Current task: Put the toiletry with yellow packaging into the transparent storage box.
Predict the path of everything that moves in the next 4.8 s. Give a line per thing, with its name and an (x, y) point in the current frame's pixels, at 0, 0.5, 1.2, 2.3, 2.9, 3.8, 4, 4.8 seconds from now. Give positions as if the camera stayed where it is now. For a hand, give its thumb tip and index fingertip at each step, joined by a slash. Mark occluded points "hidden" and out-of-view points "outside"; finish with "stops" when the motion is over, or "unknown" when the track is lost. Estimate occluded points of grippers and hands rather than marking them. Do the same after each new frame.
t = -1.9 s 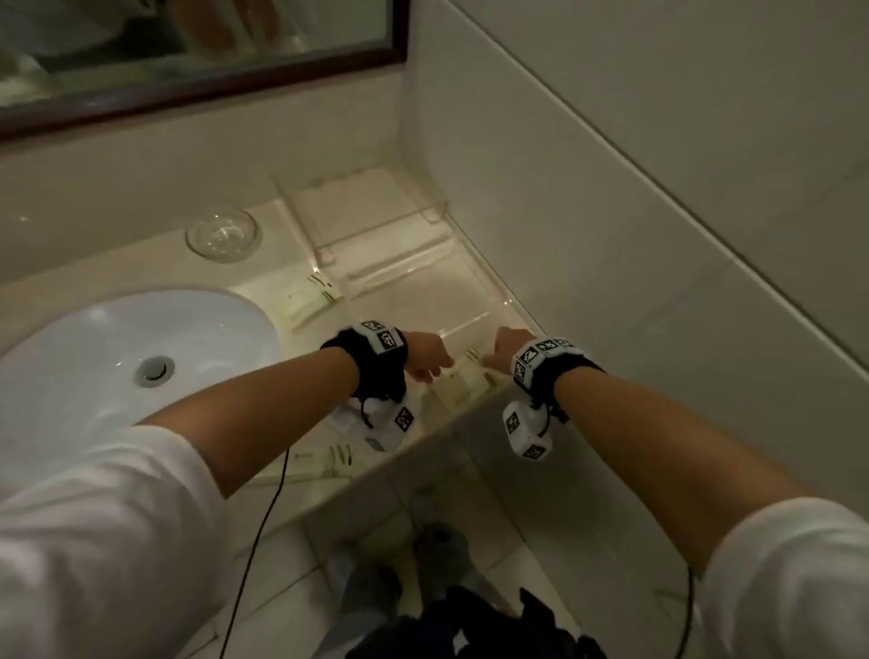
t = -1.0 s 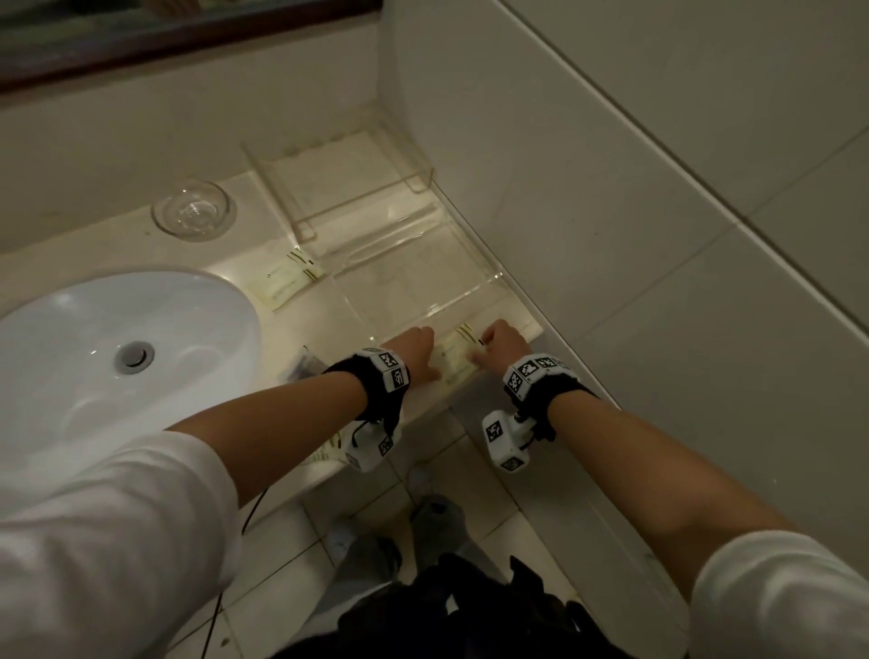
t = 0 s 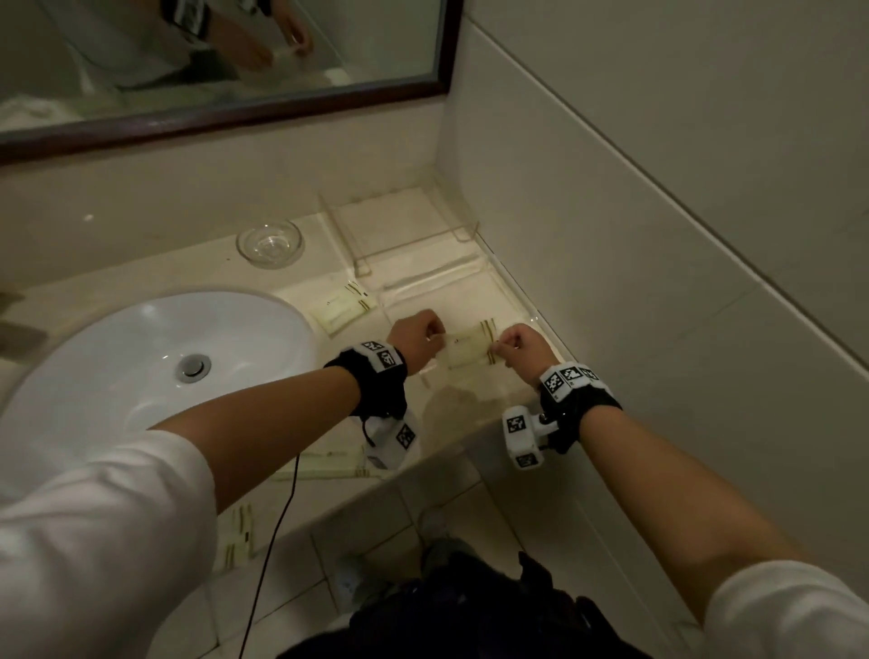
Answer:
small yellow toiletry packet: (468, 345) (427, 302) (422, 303) (419, 304) stops
left hand: (442, 337)/(439, 335) (399, 298)/(396, 298) (392, 294)/(384, 298) (386, 299)/(382, 299) (390, 302)/(389, 297) (349, 305)/(351, 302) (325, 309)/(321, 305) (319, 311)/(296, 303)
right hand: (492, 348)/(503, 347) (448, 300)/(453, 301) (438, 298)/(453, 306) (434, 298)/(449, 299) (437, 300)/(454, 305) (437, 292)/(452, 300) (436, 283)/(446, 287) (351, 297)/(365, 274)

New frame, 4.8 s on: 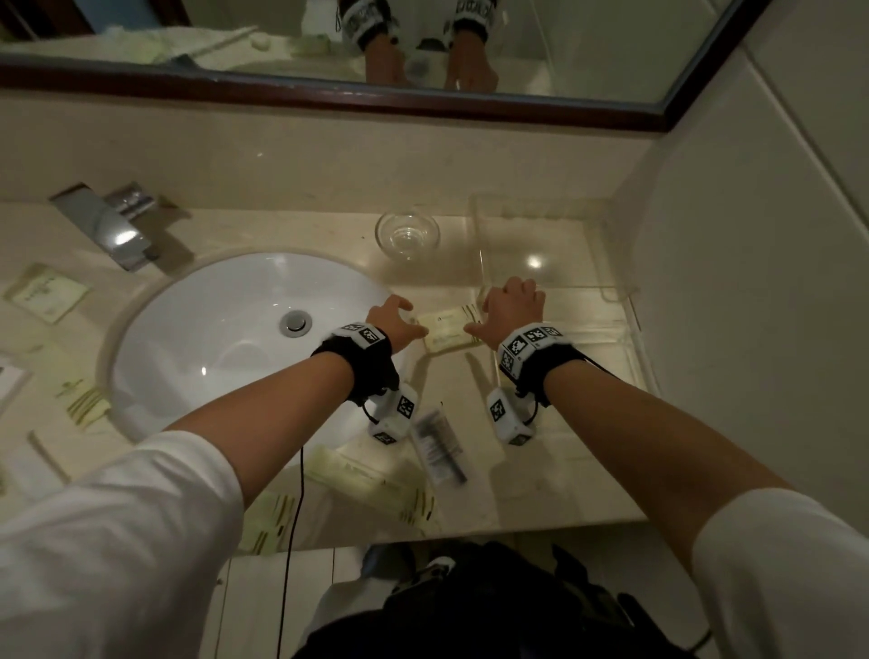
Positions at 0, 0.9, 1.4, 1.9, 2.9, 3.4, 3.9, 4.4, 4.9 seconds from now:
small yellow toiletry packet: (449, 327) (451, 323) (447, 302) (486, 297) (536, 358) stops
left hand: (428, 328)/(408, 308) (432, 337)/(422, 317) (425, 302)/(417, 309) (460, 295)/(459, 296) (514, 345)/(505, 345) (505, 346)/(500, 348) stops
right hand: (464, 326)/(488, 305) (463, 335)/(485, 312) (477, 295)/(483, 295) (517, 299)/(521, 297) (560, 358)/(571, 376) (554, 361)/(563, 379) (556, 360)/(562, 379) (558, 360)/(564, 367) (556, 362)/(555, 364)

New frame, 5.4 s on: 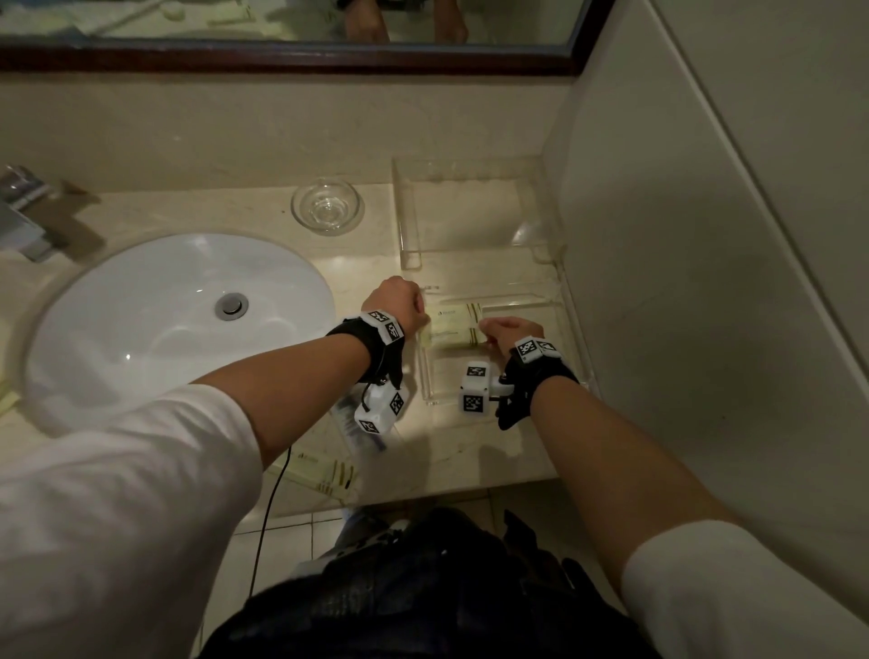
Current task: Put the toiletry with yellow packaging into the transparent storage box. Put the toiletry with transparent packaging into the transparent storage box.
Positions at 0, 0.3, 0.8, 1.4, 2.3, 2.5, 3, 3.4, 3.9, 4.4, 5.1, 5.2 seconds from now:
transparent toiletry packet: (358, 429) (358, 429) (358, 429) (358, 429) (353, 421) (352, 406) (369, 331) (412, 313) (477, 322) (501, 321) (517, 321) (520, 319)
left hand: (427, 315)/(419, 314) (430, 313)/(422, 307) (388, 307)/(377, 304) (359, 365)/(336, 371) (352, 386)/(350, 381) (345, 371)/(345, 361) (360, 302)/(347, 299) (389, 285)/(376, 291) (443, 293)/(437, 298) (466, 301)/(454, 310) (490, 299)/(476, 303) (495, 299)/(483, 302)
right hand: (480, 322)/(480, 324) (477, 324)/(480, 326) (476, 297)/(491, 301) (372, 362)/(383, 342) (363, 409)/(381, 393) (356, 385)/(369, 386) (386, 315)/(389, 316) (460, 297)/(463, 300) (531, 326)/(523, 322) (540, 318)/(539, 318) (560, 315)/(549, 321) (552, 315)/(548, 312)

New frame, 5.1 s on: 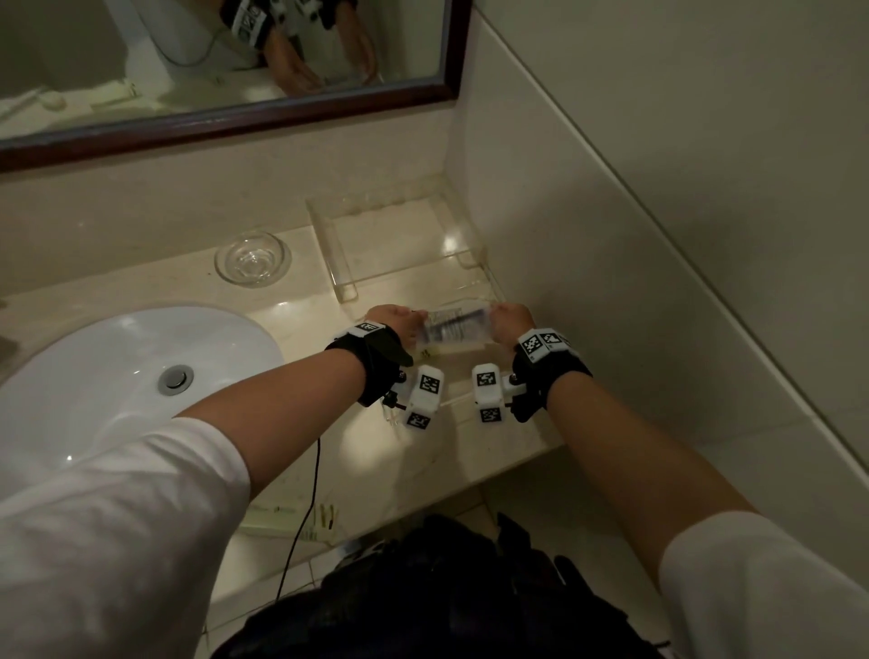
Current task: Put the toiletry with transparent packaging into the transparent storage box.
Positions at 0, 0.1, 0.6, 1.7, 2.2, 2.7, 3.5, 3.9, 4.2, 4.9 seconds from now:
left hand: (427, 311)/(416, 318) (432, 311)/(421, 315) (432, 308)/(428, 315) (430, 316)/(428, 305) (434, 320)/(432, 314) (435, 358)/(432, 318) (404, 361)/(432, 317) (407, 360)/(433, 316) (414, 358)/(435, 314) (418, 340)/(427, 306)
right hand: (494, 312)/(487, 319) (487, 313)/(484, 311) (503, 304)/(498, 296) (495, 296)/(496, 284) (492, 302)/(484, 293) (485, 311)/(484, 295) (462, 334)/(474, 306) (466, 328)/(476, 300) (472, 327)/(477, 301) (449, 321)/(449, 306)

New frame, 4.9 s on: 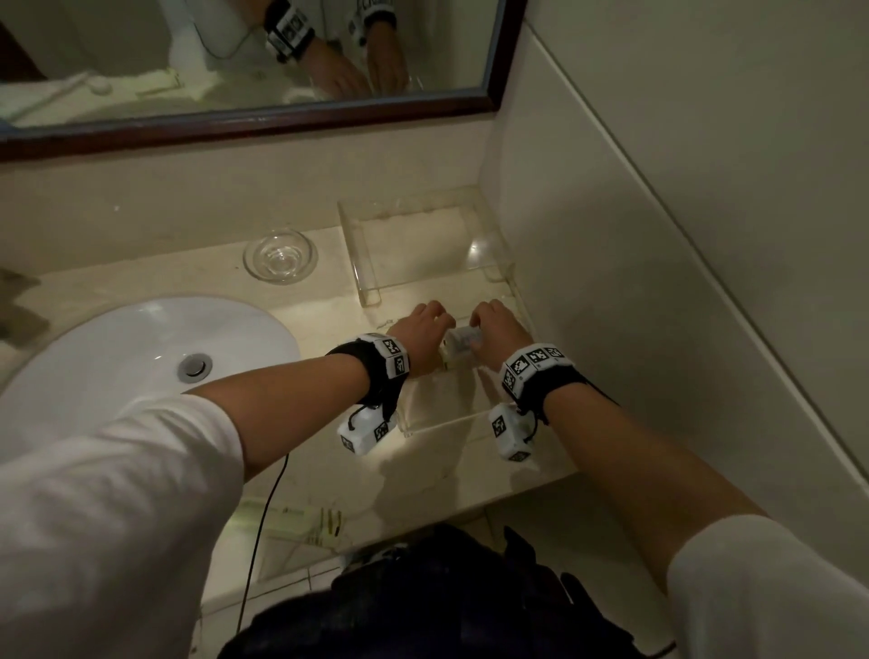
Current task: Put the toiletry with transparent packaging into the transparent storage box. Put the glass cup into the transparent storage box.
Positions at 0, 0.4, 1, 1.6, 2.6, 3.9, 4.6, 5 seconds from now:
clear glass cup: (280, 255) (280, 255) (280, 255) (280, 255) (278, 256) (415, 222) stops
left hand: (439, 353)/(451, 319) (389, 339)/(398, 319) (254, 330)/(262, 322) (241, 292)/(239, 292) (257, 276)/(258, 278) (395, 241)/(398, 238) (401, 241)/(403, 243) (402, 242)/(400, 247)
right hand: (471, 336)/(473, 320) (418, 336)/(417, 319) (329, 318)/(335, 318) (314, 278)/(313, 282) (298, 272)/(290, 273) (433, 234)/(427, 239) (438, 226)/(432, 237) (441, 229)/(434, 233)

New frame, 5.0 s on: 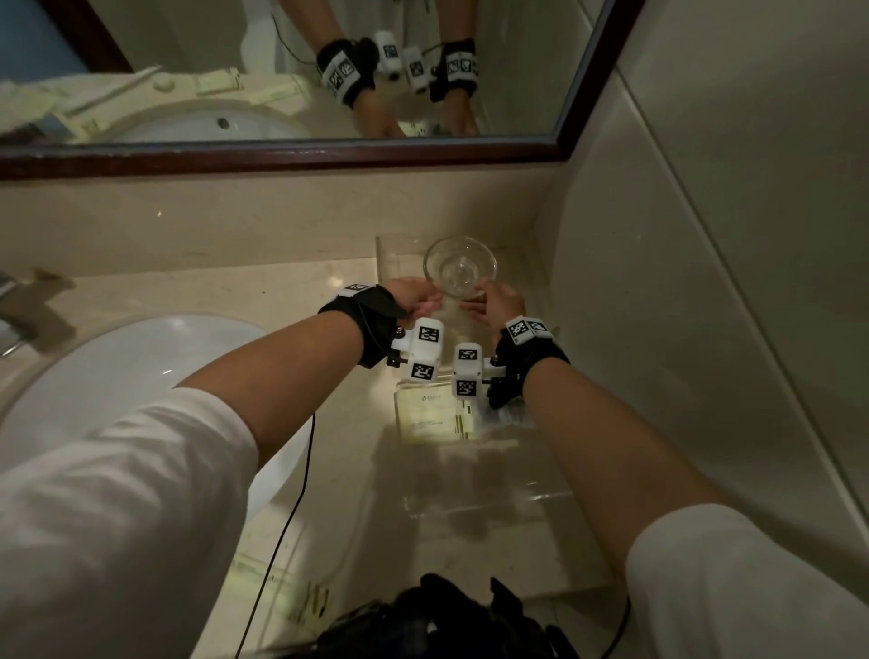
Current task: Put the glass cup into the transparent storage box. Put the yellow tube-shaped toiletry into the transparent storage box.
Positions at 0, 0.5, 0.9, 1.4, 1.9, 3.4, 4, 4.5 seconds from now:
long yellow toiletry packet: (277, 588) (277, 588) (277, 588) (277, 588) (277, 588) (277, 588) (267, 577) (268, 571)
left hand: (437, 289)/(434, 298) (440, 286)/(433, 300) (439, 288)/(431, 297) (427, 284)/(423, 296) (342, 343)/(346, 350) (167, 578)/(179, 563) (171, 589)/(183, 567) (187, 562)/(185, 570)
right hand: (482, 280)/(474, 286) (482, 283)/(475, 288) (483, 283)/(477, 287) (479, 289)/(471, 301) (425, 331)/(422, 341) outside/(332, 604) (319, 649)/(331, 601) (324, 616)/(331, 589)

